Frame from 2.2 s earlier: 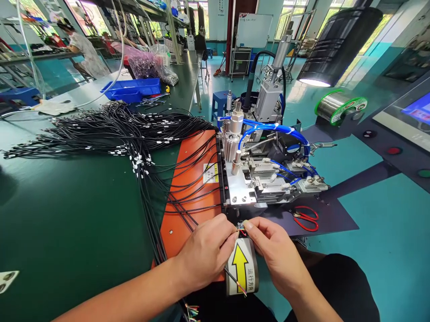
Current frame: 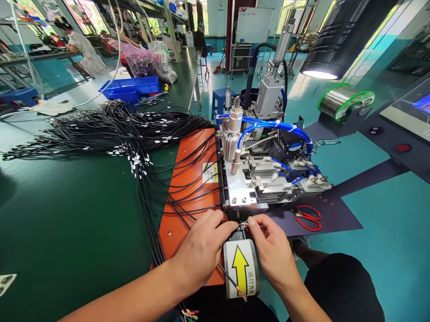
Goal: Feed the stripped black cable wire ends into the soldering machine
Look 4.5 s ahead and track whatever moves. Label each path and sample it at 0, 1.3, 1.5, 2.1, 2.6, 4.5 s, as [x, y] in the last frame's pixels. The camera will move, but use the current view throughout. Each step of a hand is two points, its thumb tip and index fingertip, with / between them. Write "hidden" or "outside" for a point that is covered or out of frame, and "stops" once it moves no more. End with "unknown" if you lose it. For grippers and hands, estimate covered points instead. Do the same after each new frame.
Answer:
left hand: [226, 231]/[239, 230] [230, 234]/[238, 230] [230, 234]/[238, 230] [232, 233]/[239, 229] [230, 233]/[239, 229] [235, 252]/[242, 253]

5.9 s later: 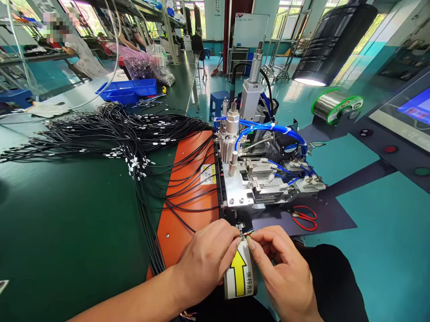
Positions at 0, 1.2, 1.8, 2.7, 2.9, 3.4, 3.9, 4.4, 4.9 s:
left hand: [238, 242]/[240, 243] [234, 243]/[245, 249] [236, 252]/[242, 256] [238, 249]/[241, 252] [238, 250]/[239, 255] [239, 249]/[242, 251] stops
right hand: [254, 242]/[250, 244] [259, 235]/[250, 240] [251, 230]/[250, 245] [251, 237]/[249, 238] [251, 235]/[249, 245] [258, 231]/[256, 243] [253, 236]/[257, 257] [256, 239]/[253, 249] [254, 236]/[254, 253]

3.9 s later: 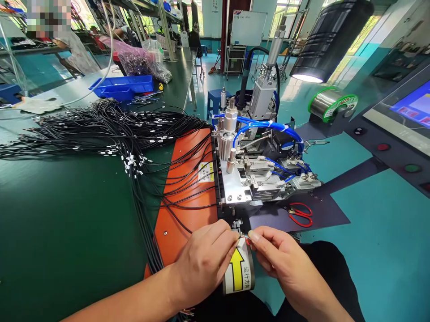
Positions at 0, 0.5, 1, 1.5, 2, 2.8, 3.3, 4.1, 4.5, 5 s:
left hand: [236, 244]/[239, 245] [235, 241]/[239, 246] [235, 243]/[239, 247] [234, 244]/[238, 247] [233, 244]/[233, 251] [224, 231]/[237, 225] [223, 230]/[235, 223] [224, 229]/[234, 225] [226, 230]/[234, 229] [227, 231]/[232, 229]
right hand: [250, 231]/[254, 253] [253, 234]/[250, 244] [251, 231]/[251, 248] [250, 228]/[251, 248] [246, 229]/[247, 241] [245, 216]/[243, 225] [245, 215]/[242, 224] [244, 216]/[242, 225] [245, 217]/[241, 226] [244, 222]/[244, 234]

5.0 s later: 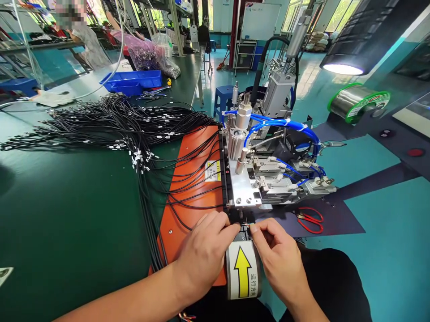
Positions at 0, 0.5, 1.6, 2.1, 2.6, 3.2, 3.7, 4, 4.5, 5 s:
black cable with stripped ends: hidden hidden hidden hidden hidden hidden [211, 269] [217, 252] [191, 228] [193, 227]
bunch of black cables: [151, 223] [151, 223] [151, 223] [159, 222] [166, 222] [157, 198] [158, 209] [158, 209] [164, 218] [164, 218]
left hand: [233, 235]/[239, 232] [234, 236]/[241, 233] [230, 233]/[233, 235] [226, 234]/[238, 229] [238, 261]/[254, 254] [192, 238]/[200, 249] [200, 272]/[214, 279] [220, 262]/[223, 267] [243, 248]/[242, 257] [240, 241]/[235, 253]
right hand: [252, 226]/[251, 238] [258, 225]/[251, 221] [252, 217]/[250, 230] unknown

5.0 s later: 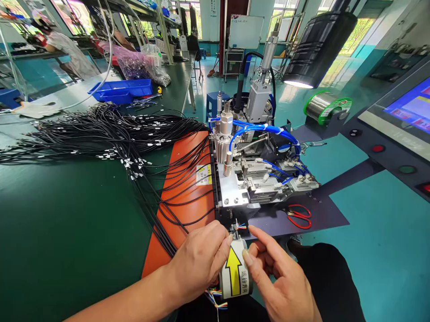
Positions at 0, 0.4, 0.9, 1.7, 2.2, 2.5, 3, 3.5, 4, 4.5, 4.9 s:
left hand: [230, 240]/[226, 252] [228, 239]/[224, 253] [228, 241]/[224, 255] [230, 244]/[225, 256] [231, 245]/[226, 257] [230, 244]/[226, 256] [222, 239]/[238, 231] [219, 240]/[237, 231] [220, 240]/[236, 232] stops
right hand: [249, 254]/[247, 231] [245, 258]/[244, 232] [242, 260]/[243, 232] [241, 245]/[237, 251] [249, 223]/[246, 238] [247, 225]/[245, 241] [244, 219]/[242, 230] stops

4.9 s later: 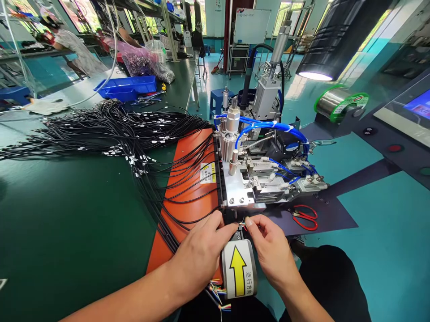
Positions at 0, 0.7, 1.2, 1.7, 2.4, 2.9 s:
black cable with stripped ends: [184, 227] [183, 227] [183, 227] [184, 227] [183, 228] [175, 222]
left hand: [227, 239]/[239, 231] [228, 239]/[240, 232] [229, 239]/[239, 233] [229, 238]/[239, 232] [229, 238]/[238, 232] [221, 232]/[225, 234]
right hand: [246, 218]/[244, 230] [249, 220]/[245, 221] [251, 221]/[249, 228] [246, 224]/[246, 235] [247, 218]/[245, 228] [245, 218]/[243, 230]

